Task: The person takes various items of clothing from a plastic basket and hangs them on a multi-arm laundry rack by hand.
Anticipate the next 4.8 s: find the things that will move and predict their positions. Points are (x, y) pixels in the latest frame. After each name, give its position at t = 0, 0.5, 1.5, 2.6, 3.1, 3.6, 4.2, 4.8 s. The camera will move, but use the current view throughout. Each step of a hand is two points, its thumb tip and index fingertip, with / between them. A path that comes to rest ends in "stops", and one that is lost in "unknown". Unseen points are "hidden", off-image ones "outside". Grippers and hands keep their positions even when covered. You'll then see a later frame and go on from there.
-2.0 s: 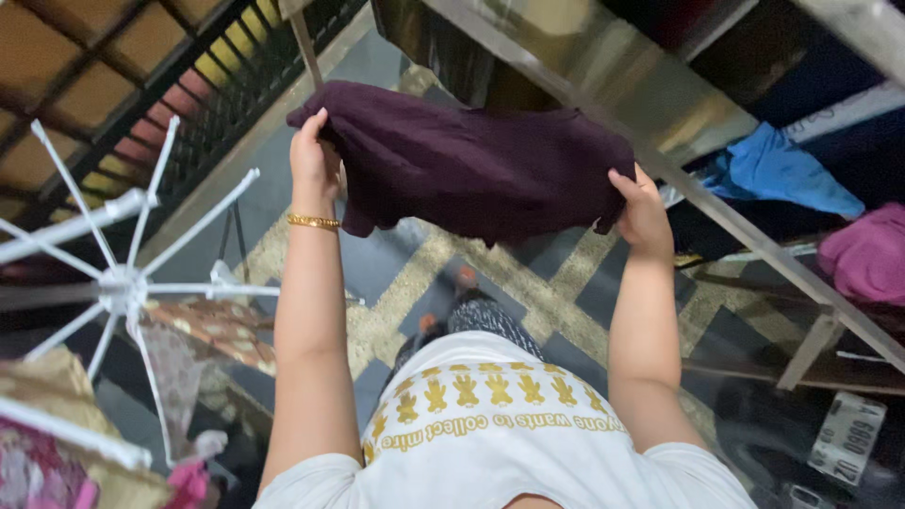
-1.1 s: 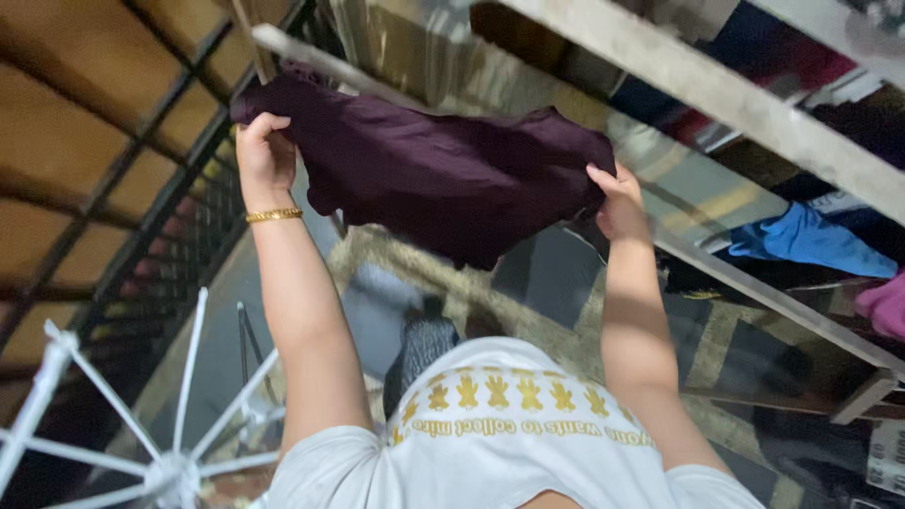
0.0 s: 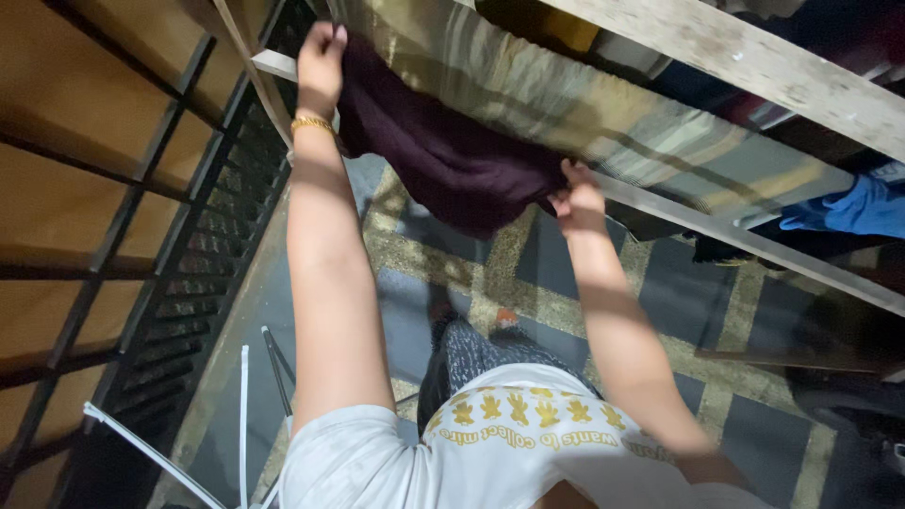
dark purple garment: (445, 156) (416, 169) outside stops
left hand: (344, 30)/(342, 37) (314, 108)/(291, 101) (351, 143)/(344, 135) outside outside outside outside outside
right hand: (564, 166)/(569, 163) (530, 187)/(537, 178) (525, 160)/(523, 149) (334, 507)/outside outside outside (445, 501)/(428, 500) outside

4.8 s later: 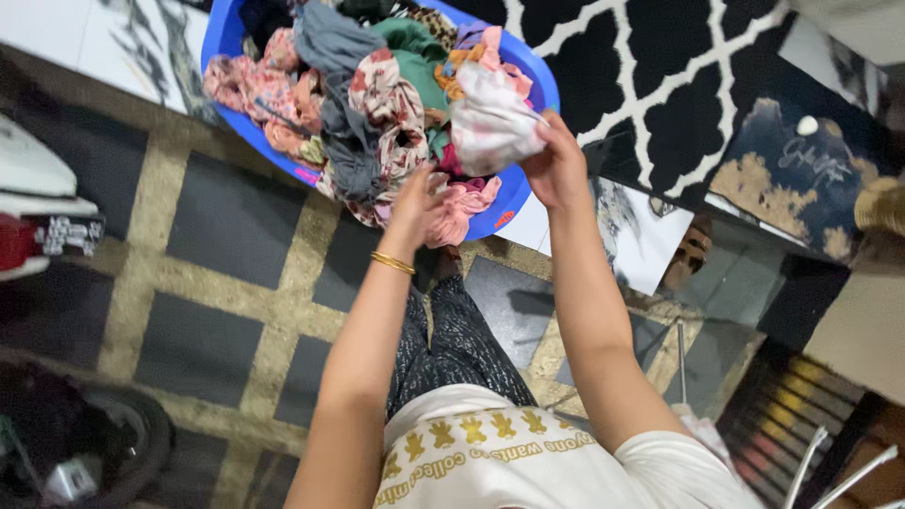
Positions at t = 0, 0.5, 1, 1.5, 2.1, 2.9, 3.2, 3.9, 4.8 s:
white garment with pale pink print: (492, 120) (577, 259) (732, 408) (741, 471) outside outside (800, 481) outside (767, 485)
white multi-arm laundry rack: (816, 498) (816, 498) (816, 498) (816, 498) (816, 498) (816, 498) outside (822, 498) (822, 498)
left hand: (426, 165)/(432, 162) (525, 212)/(541, 191) (719, 304)/(740, 327) (748, 382)/(713, 375) (728, 393)/(712, 378) (788, 460)/(754, 426) (789, 419)/(743, 415) (835, 482)/(848, 469) (830, 421)/(830, 420)
right hand: (536, 132)/(537, 131) (558, 255)/(573, 231) (689, 352)/(740, 348) (676, 403)/(694, 387) (759, 472)/(769, 464) outside outside (766, 448)/(784, 454) (721, 489)/(731, 466)

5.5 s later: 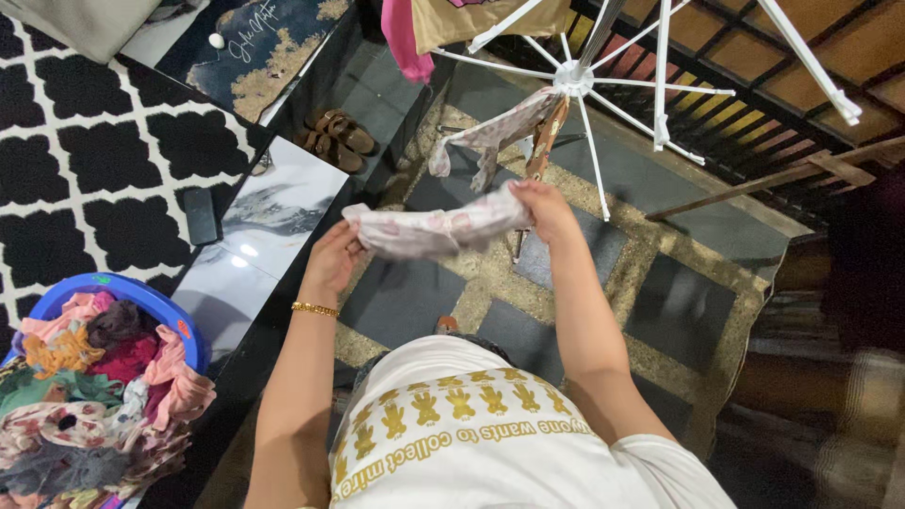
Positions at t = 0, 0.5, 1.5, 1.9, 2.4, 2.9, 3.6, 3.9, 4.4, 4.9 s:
white garment with pale pink print: (438, 226) (408, 164) (561, 25) (557, 25) (537, 20) (552, 14) (519, 99) stops
white garment with red print: (59, 424) (59, 424) (59, 424) (59, 424) (59, 424) (59, 424) (59, 424) (59, 424) (59, 424) (129, 337)
dark grey garment: (68, 467) (68, 467) (68, 467) (68, 467) (68, 467) (68, 467) (68, 467) (68, 467) (106, 441) (132, 403)
left hand: (354, 228)/(360, 221) (314, 213)/(307, 207) (482, 89)/(494, 53) (493, 73)/(492, 37) (465, 96)/(428, 63) (476, 72)/(470, 60) (291, 213)/(280, 201) (218, 339)/(205, 335) (192, 384)/(158, 406) (202, 340)/(182, 342)
right hand: (515, 189)/(513, 193) (470, 46)/(469, 47) outside outside (504, 58)/outside (450, 68)/outside (341, 152)/(333, 113) (240, 296)/(211, 276) (244, 353)/(228, 344) (251, 341)/(241, 333)

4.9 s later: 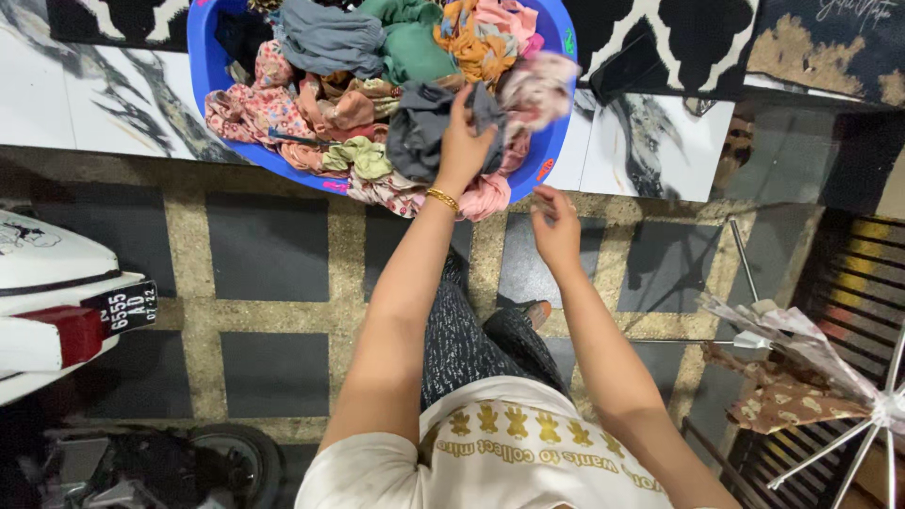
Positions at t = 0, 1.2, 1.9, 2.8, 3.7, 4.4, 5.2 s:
peach garment: (337, 107) (693, 248) (851, 503) (791, 463) (817, 441) (806, 450) (742, 404)
dark grey garment: (436, 130) (466, 147) stops
white multi-arm laundry rack: (888, 413) (888, 413) (888, 413) (825, 385) (831, 391) stops
left hand: (492, 130)/(468, 92) (568, 198)/(583, 194) (787, 387)/(786, 396) (743, 406)/(749, 399) (762, 400)/(768, 394) (730, 420)/(745, 411) (661, 343)/(666, 338)
right hand: (533, 207)/(537, 190) (717, 184)/(693, 148) (771, 418)/(792, 414) (712, 407)/(722, 398) (753, 396)/(762, 390) (739, 428)/(747, 429) (730, 406)/(724, 400)

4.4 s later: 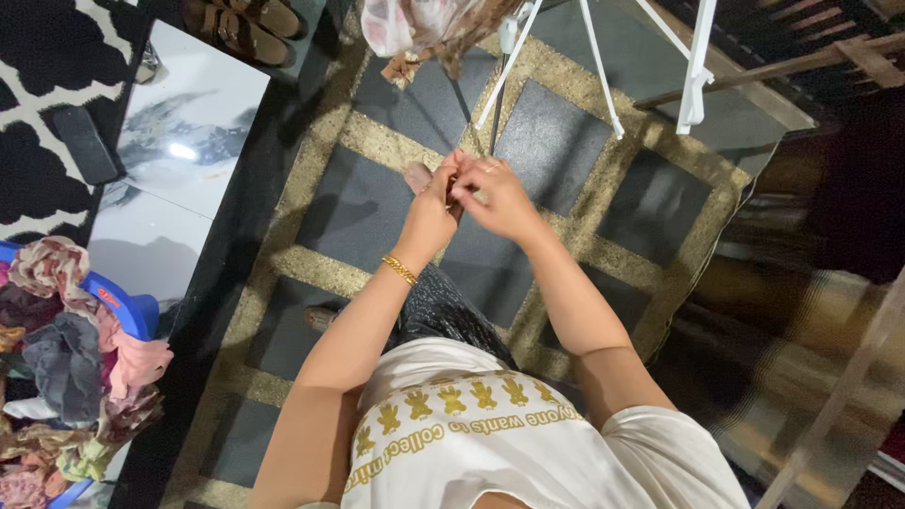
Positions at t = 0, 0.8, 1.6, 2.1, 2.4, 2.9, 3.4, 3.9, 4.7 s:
peach garment: (441, 178) (463, 158) (503, 80) (523, 83) (509, 100) (498, 46) stops
white garment with red print: (51, 269) (51, 269) (51, 269) (51, 269) (51, 269) (51, 269) (51, 269) (66, 239) (437, 189)
left hand: (461, 193)/(458, 168) (398, 192)/(391, 186) (461, 167)/(452, 148) (453, 166)/(451, 161) (393, 185)/(388, 178) (220, 287)/(214, 283) (207, 337)/(206, 332) (165, 260)/(131, 252) (400, 199)/(389, 185)
right hand: (457, 199)/(461, 191) (517, 138)/(505, 142) (561, 21)/(559, 20) outside (502, 69)/(502, 58) (279, 192)/(268, 187) (178, 185)/(148, 171) (114, 187)/(129, 184) (515, 122)/(507, 116)

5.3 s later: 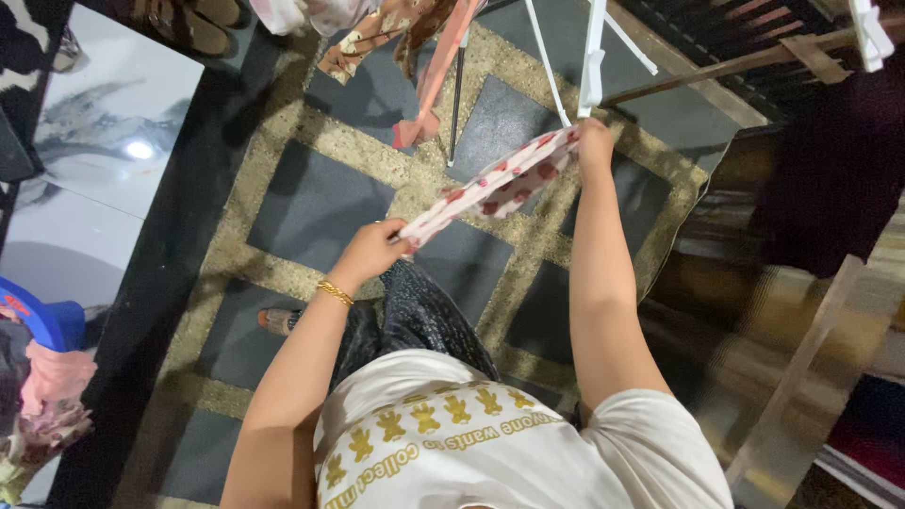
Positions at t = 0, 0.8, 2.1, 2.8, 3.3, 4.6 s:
white garment with red print: (495, 184) (366, 169) (460, 83) (476, 78) (528, 84) (528, 84)
left hand: (413, 244)/(408, 237) (272, 239)/(271, 224) (428, 190)/(422, 188) (397, 203)/(399, 196) (222, 306)/(220, 297) (109, 347)/(100, 328)
right hand: (579, 128)/(574, 130) (456, 117)/(457, 121) outside/(507, 9) (500, 6)/outside (312, 170)/(301, 164) (110, 265)/(114, 264)

